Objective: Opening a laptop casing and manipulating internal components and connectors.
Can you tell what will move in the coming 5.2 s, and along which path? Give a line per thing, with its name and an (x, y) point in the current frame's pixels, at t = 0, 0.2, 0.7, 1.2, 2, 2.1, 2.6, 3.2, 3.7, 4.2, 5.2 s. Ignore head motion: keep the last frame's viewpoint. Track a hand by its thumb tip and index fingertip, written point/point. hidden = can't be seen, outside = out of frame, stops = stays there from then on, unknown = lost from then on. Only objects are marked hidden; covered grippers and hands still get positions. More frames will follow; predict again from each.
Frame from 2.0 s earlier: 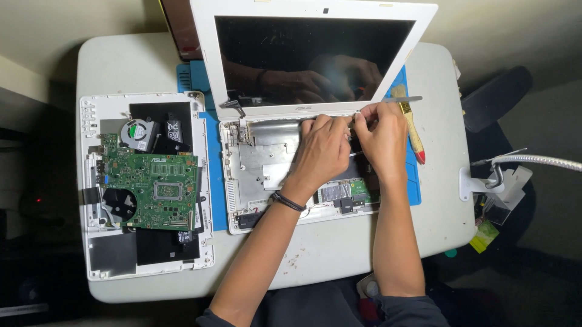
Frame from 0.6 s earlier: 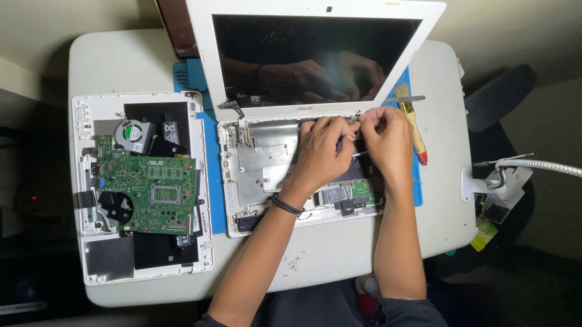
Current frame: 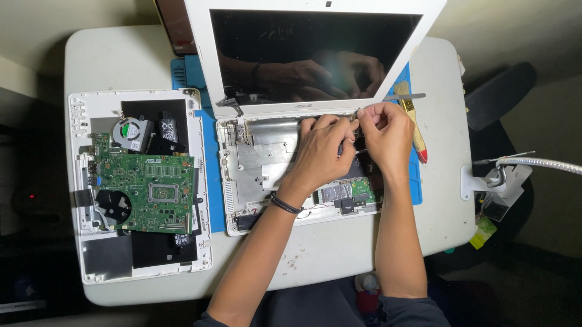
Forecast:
white ASUS laptop screen lid: (310, 55) (310, 55) (310, 55) (310, 55) (310, 55) (310, 55) (309, 56) (316, 71) (316, 77) stops
left hand: (349, 142)/(348, 143) (349, 141)/(348, 142) (344, 138)/(343, 139) (338, 123)/(340, 126) (346, 142)/(341, 145) (347, 144)/(342, 146) (361, 142)/(366, 124) (359, 145)/(363, 121) (354, 142)/(358, 128) (353, 141)/(357, 126) (357, 148)/(350, 159)
right hand: (364, 113)/(366, 118) (362, 114)/(366, 118) (366, 113)/(368, 116) (366, 117)/(368, 120) (361, 118)/(369, 113) (361, 118)/(370, 111) (388, 88)/(397, 66) (394, 89)/(399, 91) (371, 114)/(376, 117) (364, 112)/(367, 116) (360, 113)/(373, 118)

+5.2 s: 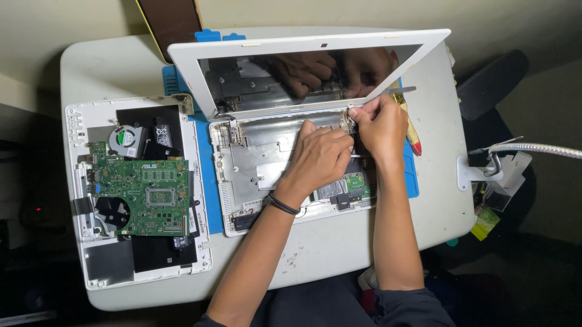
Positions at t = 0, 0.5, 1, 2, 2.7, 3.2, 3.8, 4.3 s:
left hand: (348, 145)/(342, 156) (346, 142)/(339, 155) (344, 146)/(342, 158) (346, 150)/(344, 162) (343, 143)/(344, 136) (345, 142)/(347, 133) (346, 137)/(349, 113) (345, 139)/(351, 112)

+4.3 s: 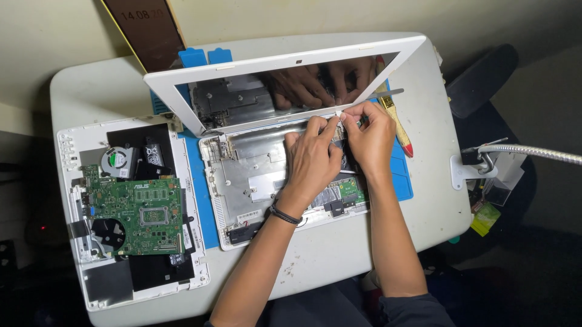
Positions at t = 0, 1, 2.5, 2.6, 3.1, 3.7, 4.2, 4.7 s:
white ASUS laptop screen lid: (284, 88) (284, 88) (291, 115) (290, 117) (279, 80) (284, 86) stops
left hand: (333, 147)/(338, 119) (328, 153)/(338, 122) stops
right hand: (345, 116)/(346, 113) (345, 113)/(350, 117) (368, 104)/(380, 100) (376, 101)/(378, 104) (369, 73)/(367, 84) (367, 99)/(373, 84) (358, 117)/(349, 116) (351, 120)/(346, 115)

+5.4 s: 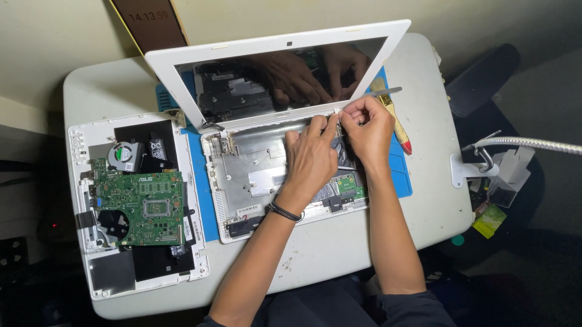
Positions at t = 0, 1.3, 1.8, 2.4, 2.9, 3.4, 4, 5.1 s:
black display cable with connector: (212, 125) (212, 125) (213, 127) (230, 144) (222, 143) (217, 142) (220, 139) (221, 137)
left hand: (327, 150)/(336, 117) (264, 155)/(276, 135) (221, 153)/(205, 131) (231, 142)/(229, 145) (223, 154)/(220, 151) (208, 152)/(208, 150) stops
right hand: (340, 116)/(345, 112) (342, 121)/(334, 120) (303, 171)/(305, 168) (302, 173)/(305, 169) (288, 167)/(291, 168) (248, 138)/(242, 142) (241, 136)/(235, 139) (242, 136)/(234, 141)

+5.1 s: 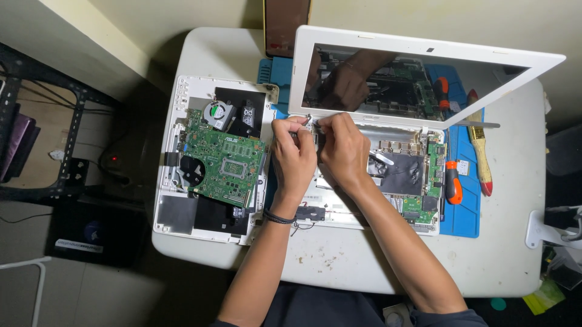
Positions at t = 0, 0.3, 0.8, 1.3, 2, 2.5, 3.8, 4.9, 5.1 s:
right hand: (329, 126)/(322, 128) (327, 125)/(322, 126) (322, 126)/(324, 130) (324, 124)/(324, 130) (331, 128)/(329, 131) (339, 130)/(338, 134) (329, 126)/(334, 132) (326, 122)/(328, 127) (331, 124)/(331, 127)

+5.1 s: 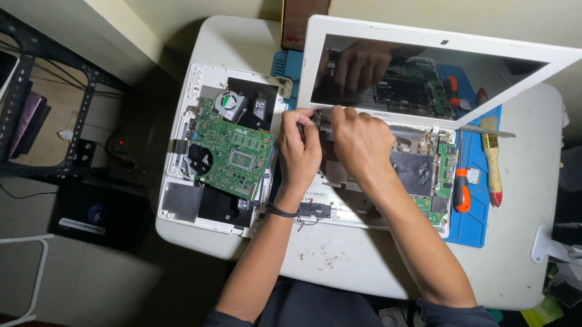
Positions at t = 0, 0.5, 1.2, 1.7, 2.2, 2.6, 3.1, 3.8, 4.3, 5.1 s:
left hand: (306, 123)/(307, 125) (307, 126)/(308, 124) (308, 124)/(312, 121) (308, 120)/(312, 121) (310, 122)/(313, 121) (315, 128)/(315, 123) (314, 128)/(309, 114) (318, 130)/(318, 114) (318, 125)/(312, 113) (310, 126)/(313, 115)
right hand: (345, 121)/(344, 125) (341, 117)/(344, 124) (340, 119)/(341, 125) (334, 126)/(336, 127) (337, 120)/(335, 118) (344, 122)/(340, 121) (335, 117)/(337, 119) (341, 121)/(337, 119) (339, 119)/(336, 118) (365, 126)/(367, 128)

